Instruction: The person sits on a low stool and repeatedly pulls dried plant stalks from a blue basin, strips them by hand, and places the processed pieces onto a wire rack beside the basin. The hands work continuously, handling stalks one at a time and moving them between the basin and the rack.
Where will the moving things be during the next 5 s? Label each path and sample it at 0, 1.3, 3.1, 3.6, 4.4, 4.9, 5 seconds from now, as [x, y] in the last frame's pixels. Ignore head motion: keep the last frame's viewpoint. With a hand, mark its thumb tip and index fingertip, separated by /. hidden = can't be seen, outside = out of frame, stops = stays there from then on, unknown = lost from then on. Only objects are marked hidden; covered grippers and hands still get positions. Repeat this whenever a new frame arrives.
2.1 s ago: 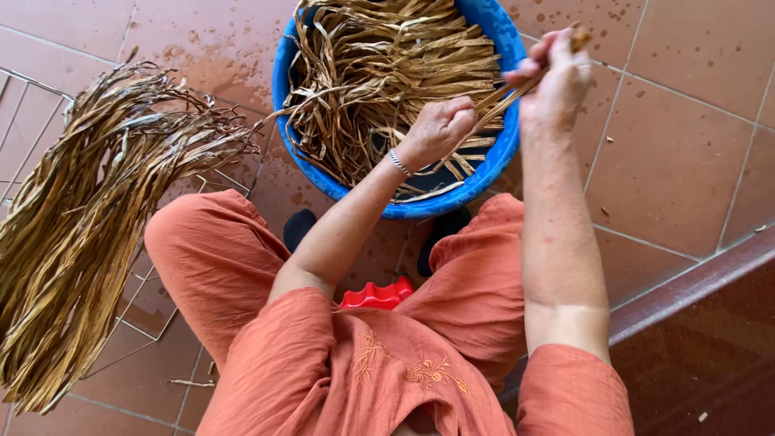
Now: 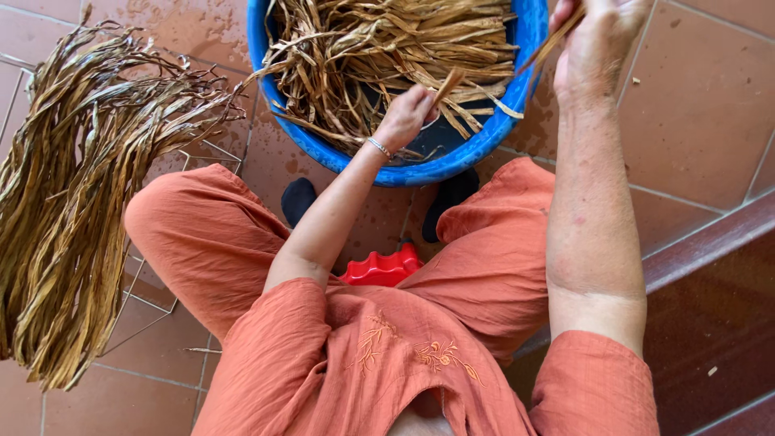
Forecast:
small bunch of dried plant stalks: [539, 55] [548, 48] [512, 75] [454, 24] [480, 20] outside [513, 8]
left hand: [437, 92]/[437, 100] [474, 98]/[471, 105] [392, 123]/[392, 122] [402, 64]/[405, 65] outside [492, 16]/[489, 19] [498, 27]/[496, 31]
right hand: outside outside outside/[614, 18] [438, 5]/[437, 0] outside outside outside

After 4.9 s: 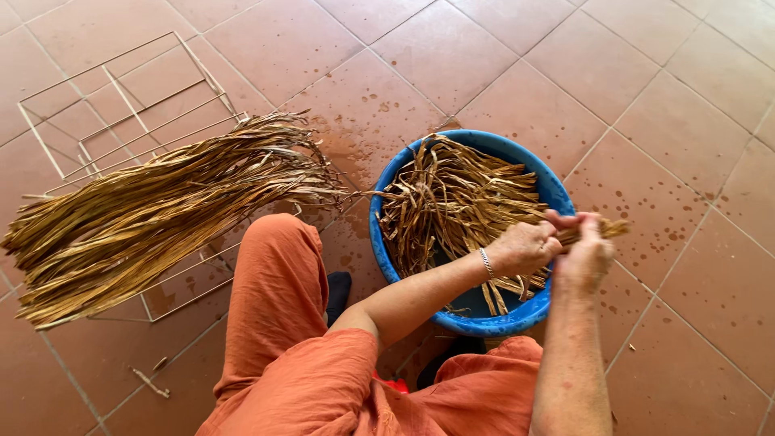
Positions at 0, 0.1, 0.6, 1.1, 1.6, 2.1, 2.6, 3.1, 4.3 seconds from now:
small bunch of dried plant stalks: [564, 236] [569, 245] [591, 272] [586, 299] [584, 300] [592, 302] [572, 270] [584, 285] [637, 308]
left hand: [556, 242]/[551, 243] [558, 250]/[553, 252] [527, 290]/[520, 290] [426, 264]/[429, 257] [487, 282]/[497, 282] [503, 266]/[504, 262] [566, 243]/[571, 246] [555, 289]/[551, 287] [415, 261]/[420, 264]
right hand: [596, 216]/[582, 219] [610, 217]/[597, 220] [690, 253]/[681, 256] [710, 285]/[688, 283] [643, 255]/[622, 264] [627, 256]/[621, 261] [575, 239]/[569, 237] [676, 266]/[658, 268] [772, 338]/[751, 336]

